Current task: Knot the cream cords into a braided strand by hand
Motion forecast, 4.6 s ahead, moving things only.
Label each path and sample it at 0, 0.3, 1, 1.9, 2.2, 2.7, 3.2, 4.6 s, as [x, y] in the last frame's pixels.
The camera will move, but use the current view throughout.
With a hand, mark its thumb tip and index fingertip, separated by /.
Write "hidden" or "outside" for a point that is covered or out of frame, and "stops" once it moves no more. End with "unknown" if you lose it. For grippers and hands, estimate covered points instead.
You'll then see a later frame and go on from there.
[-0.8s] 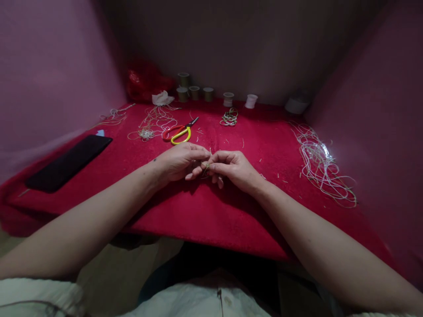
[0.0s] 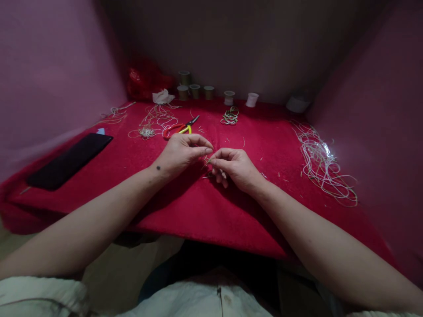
cream braided cord: [208, 162] [208, 164] [220, 159] [218, 154] [216, 155] [214, 161] [221, 156] [217, 151]
left hand: [211, 151]/[213, 150] [211, 153]/[215, 151] [216, 158]/[222, 159] [212, 156]/[211, 153] [210, 152]/[210, 152] [213, 161]/[215, 159] unknown
right hand: [209, 162]/[213, 164] [208, 164]/[214, 167] [220, 157]/[220, 156] [220, 150]/[221, 152] [218, 153]/[218, 155] [216, 162]/[216, 161] [218, 154]/[219, 153] [218, 150]/[220, 151]

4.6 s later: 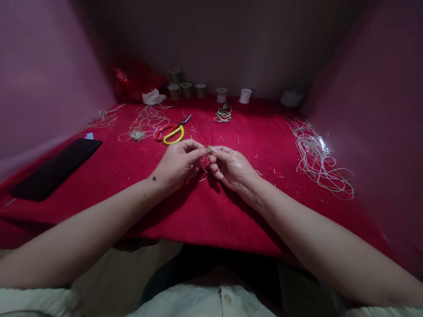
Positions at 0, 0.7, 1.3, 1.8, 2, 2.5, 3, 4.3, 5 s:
left hand: [211, 152]/[204, 154] [211, 153]/[207, 148] [210, 159]/[208, 155] [210, 157]/[206, 156] [210, 158]/[207, 156] [210, 159]/[207, 156] [208, 160]/[206, 153] [211, 163]/[211, 159] [206, 161]/[203, 157]
right hand: [211, 150]/[212, 151] [210, 151]/[212, 153] [210, 156]/[213, 157] [208, 155]/[210, 159] [207, 157]/[209, 161] [204, 157]/[208, 163] [207, 155]/[209, 161] [207, 155]/[210, 162] [205, 158]/[208, 163]

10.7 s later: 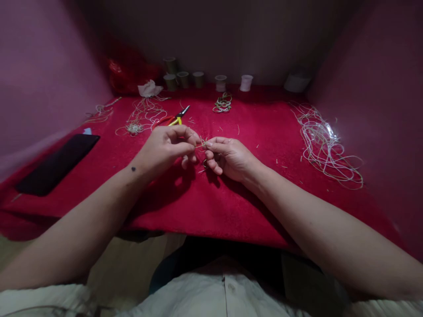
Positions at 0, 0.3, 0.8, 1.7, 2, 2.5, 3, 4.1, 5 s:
cream braided cord: [204, 145] [204, 145] [205, 147] [207, 147] [206, 149] [202, 156] [202, 155] [201, 154] [205, 152]
left hand: [197, 151]/[199, 146] [194, 154]/[199, 150] [197, 154]/[202, 149] [193, 153]/[194, 152] [202, 158]/[200, 158] [203, 148]/[210, 139] [199, 150]/[203, 154] [202, 147]/[201, 149] [204, 149]/[202, 153]
right hand: [205, 145]/[208, 146] [206, 145]/[208, 146] [205, 139]/[204, 145] [207, 141]/[211, 145] [207, 141]/[211, 145] [199, 151]/[206, 159] [202, 153]/[206, 155] [201, 151]/[201, 150] [210, 147]/[210, 152]

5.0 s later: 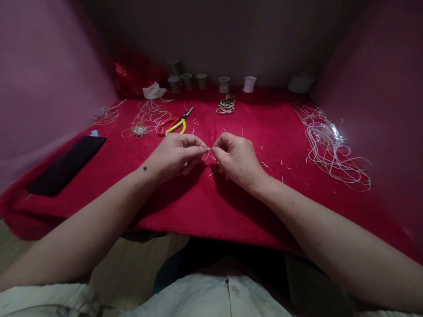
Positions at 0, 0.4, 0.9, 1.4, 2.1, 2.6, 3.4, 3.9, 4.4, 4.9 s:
left hand: [209, 151]/[207, 154] [210, 153]/[210, 156] [211, 150]/[208, 154] [210, 147]/[207, 152] [207, 152]/[206, 153] [208, 151]/[209, 151] [206, 148]/[201, 155] [206, 146]/[202, 153] [205, 145]/[201, 153] [201, 139]/[200, 139]
right hand: [215, 148]/[215, 153] [217, 148]/[217, 155] [215, 152]/[213, 157] [219, 138]/[218, 143] [210, 150]/[210, 155] [208, 153]/[212, 159] [208, 153]/[217, 156] [208, 153]/[211, 156] [207, 154]/[211, 158] [208, 155]/[210, 160]

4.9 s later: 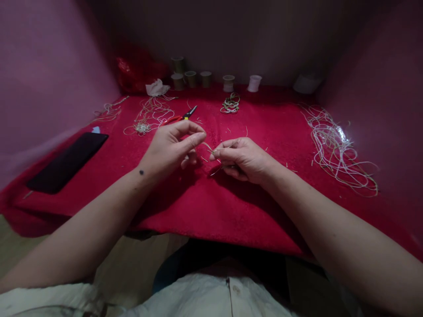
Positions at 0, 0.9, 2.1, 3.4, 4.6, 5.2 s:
left hand: [206, 139]/[205, 138] [214, 160]/[213, 160] [208, 155]/[206, 158] [209, 154]/[208, 155] [210, 154]/[208, 155] [212, 150]/[209, 149]
right hand: [214, 155]/[216, 160] [210, 161]/[221, 167] [212, 157]/[217, 159] [211, 158]/[215, 161] [210, 154]/[214, 166] [213, 152]/[217, 163]

